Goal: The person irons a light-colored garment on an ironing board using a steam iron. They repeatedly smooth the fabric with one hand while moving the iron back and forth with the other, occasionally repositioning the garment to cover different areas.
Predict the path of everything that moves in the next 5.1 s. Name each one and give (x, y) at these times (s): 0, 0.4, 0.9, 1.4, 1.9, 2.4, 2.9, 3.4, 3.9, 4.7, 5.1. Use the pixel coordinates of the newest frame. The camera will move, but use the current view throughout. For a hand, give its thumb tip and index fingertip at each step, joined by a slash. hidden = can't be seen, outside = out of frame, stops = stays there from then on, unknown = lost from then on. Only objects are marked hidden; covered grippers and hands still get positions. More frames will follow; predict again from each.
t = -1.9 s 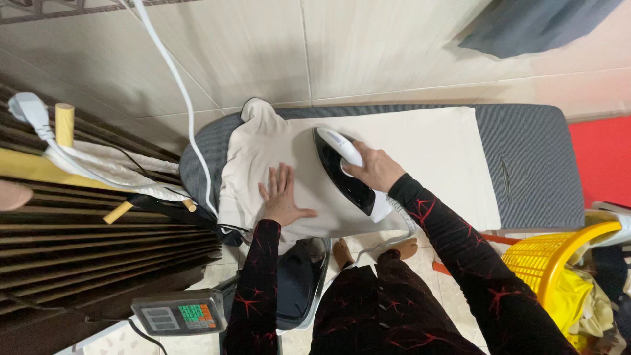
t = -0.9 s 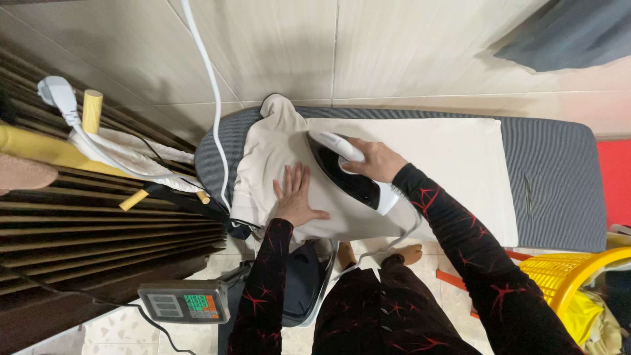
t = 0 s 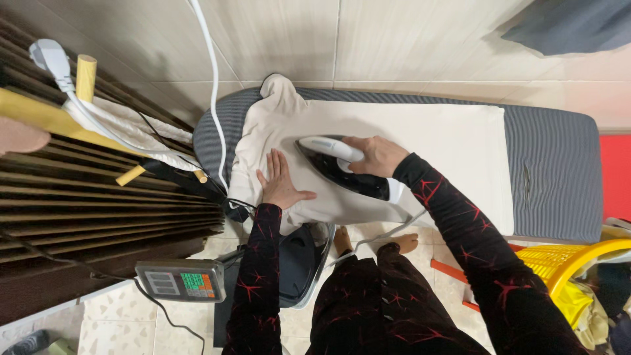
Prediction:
black and white steam iron: (345, 166) (354, 171) (379, 172) (418, 176) (446, 172) (464, 172) (481, 182) (496, 175) (492, 173) (487, 161) (479, 175)
left hand: (316, 199)/(277, 152) (316, 197)/(277, 151) (315, 198)/(277, 151) (317, 197)/(278, 151) (338, 173)/(308, 140) (391, 155)/(379, 126) (392, 155)/(380, 125) (393, 155)/(380, 126) (394, 154)/(381, 125) (393, 155)/(379, 126) (389, 157)/(382, 127)
right hand: (352, 168)/(346, 138) (358, 171)/(359, 141) (383, 171)/(387, 142) (428, 180)/(428, 151) (454, 174)/(461, 152) (475, 174)/(483, 156) (495, 183)/(503, 170) (514, 171)/(530, 170) (505, 170)/(522, 164) (498, 157)/(512, 152) (490, 179)/(500, 158)

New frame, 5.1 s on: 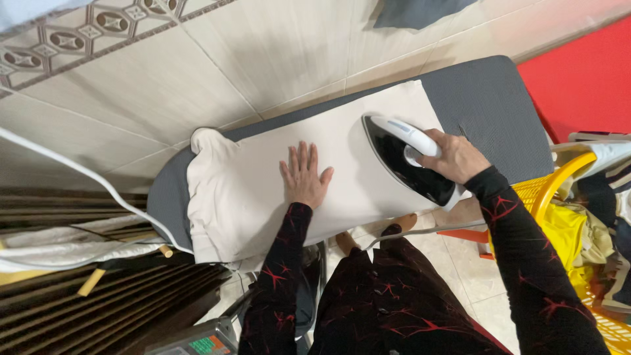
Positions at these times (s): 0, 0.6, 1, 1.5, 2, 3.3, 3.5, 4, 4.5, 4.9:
black and white steam iron: (411, 158) (383, 185) (363, 189) (346, 191) (371, 169) (417, 159) (420, 160) (428, 163) (431, 160) (439, 166)
left hand: (330, 169)/(311, 144) (286, 203)/(258, 170) (289, 214)/(257, 170) (290, 216)/(258, 171) (291, 216)/(259, 171) (360, 161)/(343, 134) (360, 161)/(342, 134) (359, 163)/(342, 136) stops
right hand: (421, 160)/(424, 134) (399, 195)/(388, 168) (378, 198)/(365, 172) (353, 196)/(348, 168) (377, 168)/(391, 151) (424, 157)/(441, 128) (423, 161)/(438, 130) (432, 162)/(450, 132) (433, 160)/(455, 132) (442, 164)/(467, 139)

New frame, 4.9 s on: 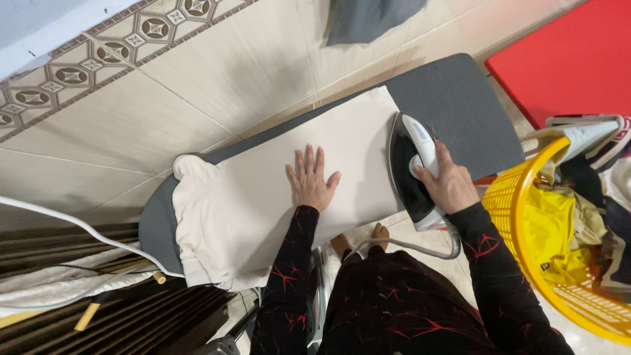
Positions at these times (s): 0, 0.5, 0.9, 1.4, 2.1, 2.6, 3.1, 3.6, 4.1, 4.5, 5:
black and white steam iron: (414, 168) (365, 183) (347, 177) (332, 196) (342, 194) (319, 203) (301, 205) (293, 209) (291, 204) (294, 190) (329, 185)
left hand: (338, 173)/(319, 148) (301, 196)/(286, 169) (274, 199)/(255, 176) (272, 197)/(254, 174) (258, 204)/(238, 181) (238, 215)/(215, 194) (246, 221)/(217, 193) (253, 233)/(218, 195) stops
right hand: (416, 166)/(438, 138) (370, 184)/(383, 152) (350, 178)/(361, 146) (338, 209)/(333, 173) (350, 204)/(337, 172) (331, 216)/(316, 180) (319, 215)/(302, 183) (302, 219)/(282, 189) (297, 212)/(283, 180) (301, 196)/(296, 161) (335, 192)/(331, 158)

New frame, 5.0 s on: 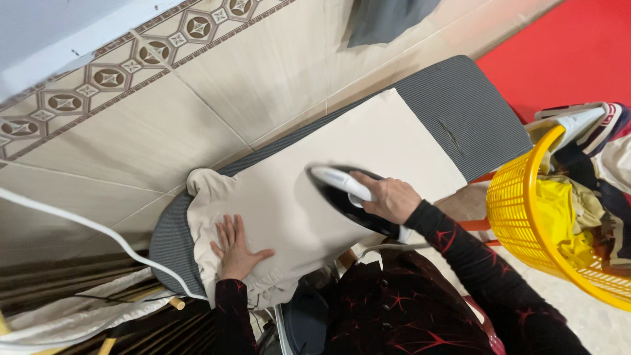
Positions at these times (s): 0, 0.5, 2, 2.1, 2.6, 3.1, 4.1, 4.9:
black and white steam iron: (356, 197) (378, 189) (357, 186) (352, 183) (333, 194) (319, 200) (297, 212) (301, 209)
right hand: (363, 203)/(356, 170) (385, 192)/(381, 158) (354, 191)/(359, 156) (350, 188)/(361, 154) (329, 198)/(337, 162) (316, 202)/(318, 168) (293, 217)/(284, 185) (303, 210)/(290, 179)

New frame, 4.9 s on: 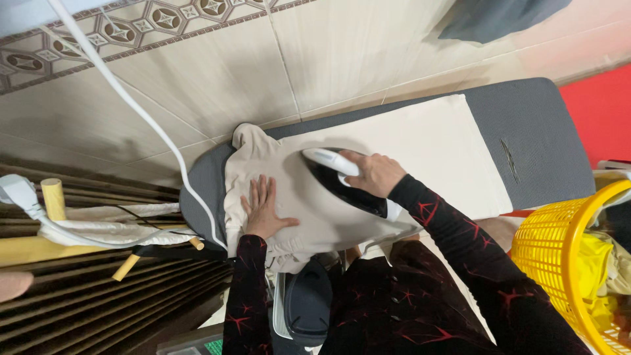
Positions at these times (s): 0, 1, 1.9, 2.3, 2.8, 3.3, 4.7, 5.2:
black and white steam iron: (346, 181) (430, 185) (453, 175) (465, 170) (480, 161) (483, 168) (397, 201) (367, 207)
left hand: (299, 224)/(270, 178) (381, 171)/(364, 153) (390, 172)/(366, 151) (390, 172)/(365, 150) (389, 173)/(365, 150) (388, 171)/(364, 149) (333, 222)/(303, 199) (327, 234)/(287, 203)
right hand: (348, 182)/(343, 150) (433, 185)/(441, 154) (453, 171)/(462, 143) (470, 169)/(477, 139) (484, 157)/(500, 131) (485, 168)/(500, 140) (401, 206)/(396, 171) (376, 209)/(364, 178)

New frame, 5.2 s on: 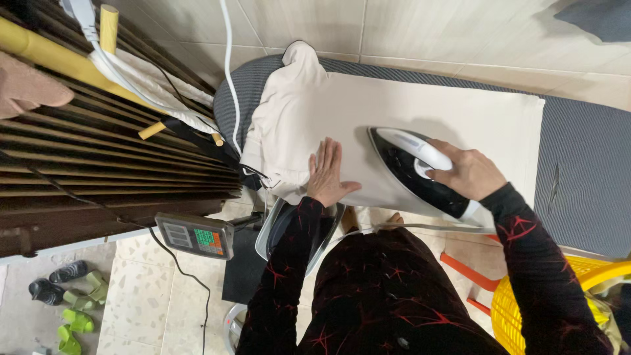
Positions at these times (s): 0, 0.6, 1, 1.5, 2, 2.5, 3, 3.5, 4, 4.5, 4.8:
black and white steam iron: (421, 172) (396, 174) (376, 164) (363, 154) (407, 164) (452, 178) (490, 169) (501, 174) (532, 183) (546, 165) (547, 163)
left hand: (362, 186)/(335, 142) (339, 188)/(298, 142) (339, 188)/(295, 144) (341, 187)/(293, 146) (343, 187)/(295, 148) (360, 178)/(318, 136) (432, 182)/(404, 125) (427, 184)/(409, 126) (430, 185)/(411, 127) (478, 194)/(472, 131) (476, 194)/(470, 131)
right hand: (431, 177)/(430, 143) (409, 180)/(398, 148) (386, 169)/(378, 136) (370, 156)/(371, 121) (417, 165)/(421, 133) (460, 183)/(470, 150) (500, 173)/(517, 148) (512, 178)/(527, 148) (542, 185)/(559, 161) (560, 172)/(579, 154) (563, 165)/(576, 145)

